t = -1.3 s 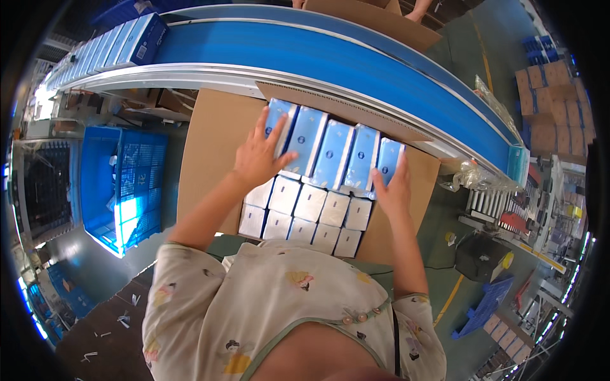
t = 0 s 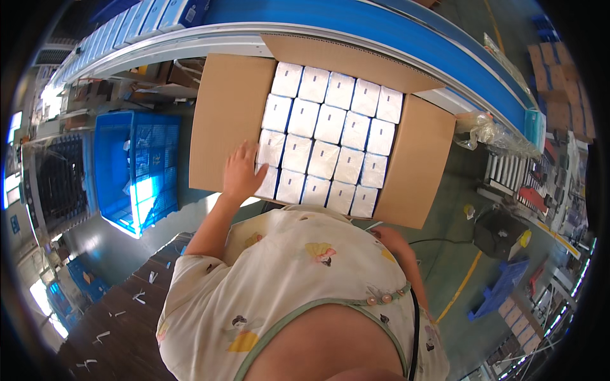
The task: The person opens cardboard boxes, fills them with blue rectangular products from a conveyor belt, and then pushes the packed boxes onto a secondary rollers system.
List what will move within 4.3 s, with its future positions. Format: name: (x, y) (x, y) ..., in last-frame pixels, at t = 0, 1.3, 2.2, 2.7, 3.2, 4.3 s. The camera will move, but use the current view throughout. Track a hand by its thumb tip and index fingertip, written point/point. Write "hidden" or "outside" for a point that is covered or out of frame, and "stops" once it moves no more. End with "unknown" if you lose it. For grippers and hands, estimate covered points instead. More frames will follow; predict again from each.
brown cardboard box: (327, 139) (316, 148) (325, 140) (297, 132) (293, 149) (353, 168)
left hand: (268, 165)/(257, 145) (251, 181)/(252, 202) (310, 166)/(312, 128) (273, 126)/(266, 104) (239, 187)/(233, 152) (331, 231)/(331, 240)
right hand: (367, 235)/(373, 229) (339, 206)/(353, 182) (416, 201)/(419, 206) (317, 185)/(337, 166) (323, 193)/(337, 173) (358, 179)/(366, 153)

